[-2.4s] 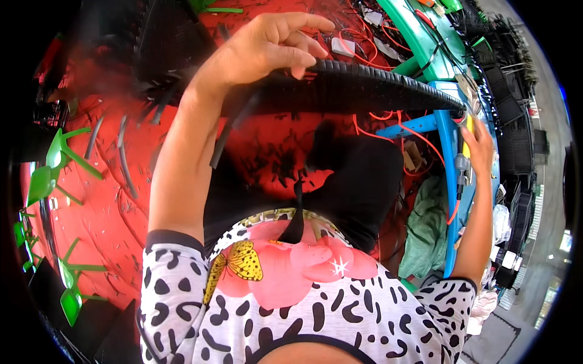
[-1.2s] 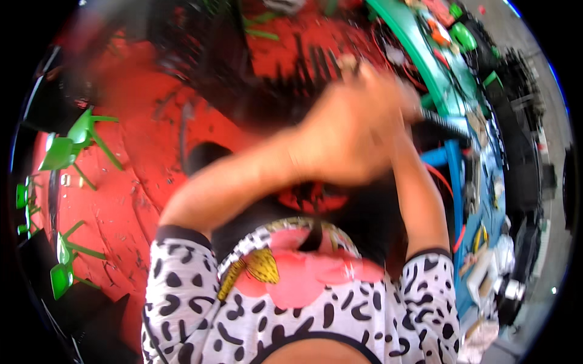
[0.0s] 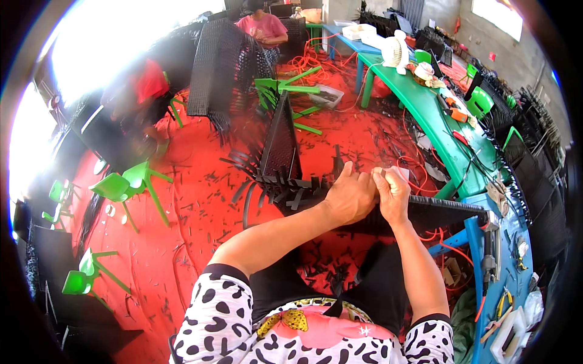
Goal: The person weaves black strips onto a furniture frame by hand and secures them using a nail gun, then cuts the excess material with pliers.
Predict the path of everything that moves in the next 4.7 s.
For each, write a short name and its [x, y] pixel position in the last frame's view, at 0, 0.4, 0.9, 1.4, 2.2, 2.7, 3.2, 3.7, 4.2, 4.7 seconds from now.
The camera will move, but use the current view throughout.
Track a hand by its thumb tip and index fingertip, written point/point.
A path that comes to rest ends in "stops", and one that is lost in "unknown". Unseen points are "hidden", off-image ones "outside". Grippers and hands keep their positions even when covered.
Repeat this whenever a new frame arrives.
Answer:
black woven furniture frame: [337, 207] [339, 204] [340, 210] [337, 215] [341, 213] [328, 209] [357, 224] [373, 215] [375, 212] [371, 214]
left hand: [372, 194]/[369, 183] [373, 201]/[371, 191] [370, 199]/[370, 182] [371, 192]/[363, 188] [377, 207]/[374, 187] [371, 208]/[367, 198] [367, 197]/[369, 190] [368, 201]/[368, 190] [365, 202]/[370, 191] [361, 201]/[366, 193]
right hand: [376, 172]/[377, 176] [380, 188]/[382, 189] [380, 192]/[382, 191] [377, 199]/[380, 199] [381, 185]/[384, 188] [386, 198]/[388, 205] [389, 193]/[392, 207] [373, 152]/[379, 167] [360, 176]/[369, 180] [376, 188]/[365, 184]

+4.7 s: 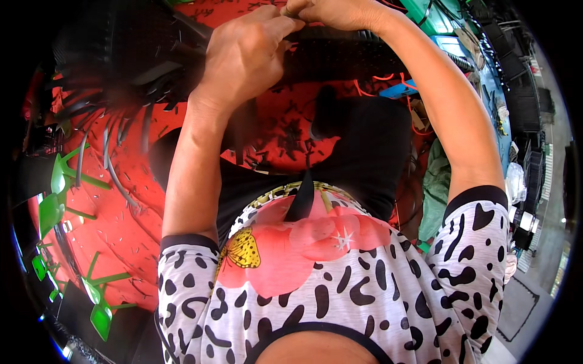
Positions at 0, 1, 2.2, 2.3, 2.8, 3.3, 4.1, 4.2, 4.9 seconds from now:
black woven furniture frame: [305, 59] [301, 59] [304, 58] [306, 56] [314, 66] [313, 33] [304, 39] [307, 39] [307, 51]
gray pneumatic nail gun: [473, 99] [473, 99] [473, 99] [473, 99] [473, 99] [473, 99] [482, 92] [490, 92] [410, 60]
left hand: [282, 42]/[288, 30] [276, 39]/[292, 19] [285, 45]/[287, 23] [285, 47]/[291, 24] [286, 61]/[290, 42] [276, 18]/[272, 8] [294, 23]/[294, 9] [292, 24]/[292, 9] [299, 26]/[307, 13]
right hand: [303, 21]/[284, 19] [297, 14]/[305, 5] [288, 22]/[287, 22] [288, 26]/[289, 29] [373, 56]/[384, 19] [391, 18]/outside [475, 98]/[478, 96] [482, 95]/[486, 94] [420, 118]/[411, 96]

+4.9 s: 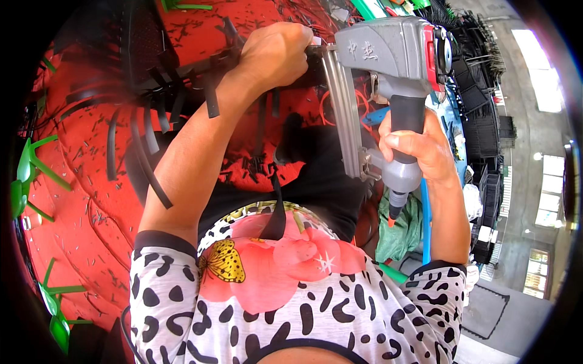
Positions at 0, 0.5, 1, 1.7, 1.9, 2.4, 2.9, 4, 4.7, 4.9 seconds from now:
black woven furniture frame: [296, 75] [301, 76] [306, 73] [308, 67] [309, 70] [295, 55] [282, 59] [289, 70] [291, 71] [296, 73]
gray pneumatic nail gun: [392, 91] [389, 87] [389, 83] [445, 106] [427, 113] [429, 119] stops
yellow-handled pliers: [449, 185] [449, 185] [449, 185] [449, 185] [449, 185] [449, 185] [449, 185] [347, 52] [351, 52] [362, 54]
left hand: [295, 51]/[303, 40] [300, 48]/[298, 45] [299, 50]/[300, 47] [308, 51]/[301, 21] [282, 37]/[276, 9] [240, 15]/outside [210, 13]/outside [283, 39]/[299, 24] [280, 43]/[298, 29] [281, 42]/[298, 29]
right hand: [392, 137]/[385, 120] [388, 131]/[382, 121] [390, 121]/[392, 126] [438, 115]/[436, 106] [419, 115]/[428, 111] [443, 163]/[453, 156] [436, 194]/[445, 178] [358, 74]/[354, 35] [354, 69]/[340, 35] [358, 67]/[350, 35]

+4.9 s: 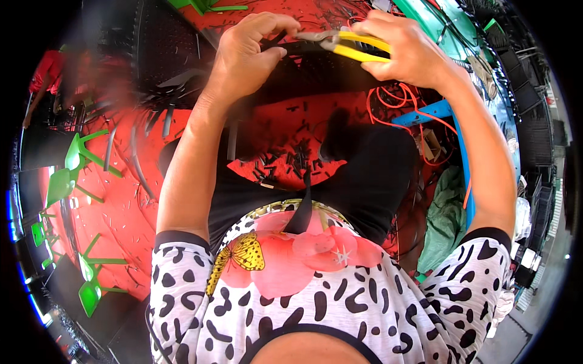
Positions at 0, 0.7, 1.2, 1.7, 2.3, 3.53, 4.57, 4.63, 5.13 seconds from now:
black woven furniture frame: [301, 73] [290, 82] [295, 84] [305, 89] [304, 95] [320, 96] [311, 85] [309, 84] [310, 80]
yellow-handled pliers: [346, 44] [489, 197] stops
left hand: [283, 42]/[296, 26] [267, 13]/[280, 1] [308, 35]/[294, 13] [297, 64]/[309, 46] [285, 51]/[295, 23] [311, 87]/[300, 70] [292, 77]/[309, 62] [290, 77]/[308, 62] [294, 65]/[310, 53]
right hand: [378, 59]/[362, 24] [372, 71]/[373, 42] [316, 43]/[318, 34] [335, 37]/[333, 41] [342, 39]/[335, 51] [348, 43]/[347, 55] [302, 30]/[296, 20] [308, 44]/[293, 34] [310, 44]/[295, 44]

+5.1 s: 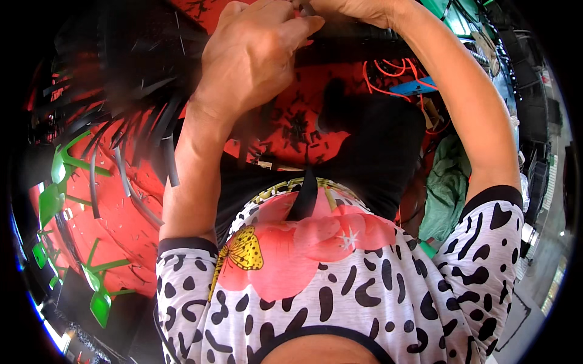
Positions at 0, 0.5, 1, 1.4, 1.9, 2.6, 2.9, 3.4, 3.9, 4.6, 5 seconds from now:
black woven furniture frame: [314, 49] [316, 51] [308, 55] [292, 60] [287, 65] [282, 66] [298, 61] [312, 51] [319, 50] [330, 22] [323, 28]
gray pneumatic nail gun: [481, 93] [481, 93] [481, 93] [481, 93] [481, 93] [481, 93] [481, 93] [481, 93] [481, 93] [474, 71] [472, 76]
left hand: [299, 33]/[317, 19] [298, 32]/[318, 16] [297, 29]/[300, 24] [291, 28]/[296, 24] [282, 22]/[296, 11] [277, 22]/outside [294, 44]/[296, 6] [300, 37]/[287, 11] [301, 31]/[299, 19] [293, 10]/outside [301, 20]/outside
right hand: [311, 11]/[292, 11] [309, 25]/[281, 26] [308, 55]/[308, 34] [299, 42]/[300, 28] [298, 38]/[303, 29] [291, 33]/[294, 25] [315, 24]/[317, 21] [295, 7]/[295, 4] [343, 15]/outside [461, 58]/[482, 56] [464, 74]/[474, 77]

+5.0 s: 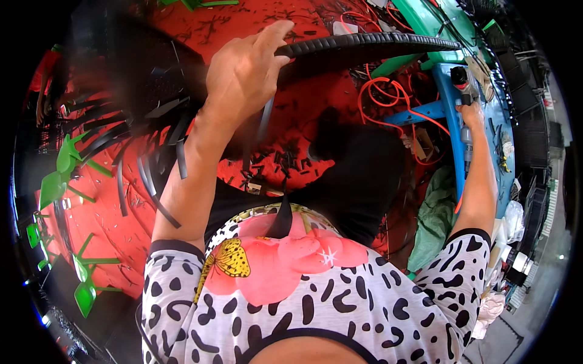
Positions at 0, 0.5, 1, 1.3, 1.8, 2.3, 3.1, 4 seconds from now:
black woven furniture frame: [301, 62] [287, 74] [280, 83] [283, 83] [297, 81] [306, 79] [293, 54] [272, 69]
gray pneumatic nail gun: [466, 105] [463, 102] [385, 101] [378, 99] [380, 120] [480, 114] [475, 112] [475, 112]
left hand: [281, 54]/[286, 25] [279, 62]/[279, 9] [291, 59]/[289, 9] [287, 58]/[286, 12] [287, 65]/[289, 15] [240, 84]/[260, 38] [201, 36]/[206, 3] [254, 41]/[271, 12]
right hand: [457, 103]/[468, 105] [455, 132]/[456, 127] [391, 155]/[393, 146] [389, 153]/[393, 150] [386, 159]/[389, 156] [463, 115]/[472, 121] [486, 176]/[485, 190] [517, 158]/[528, 143]

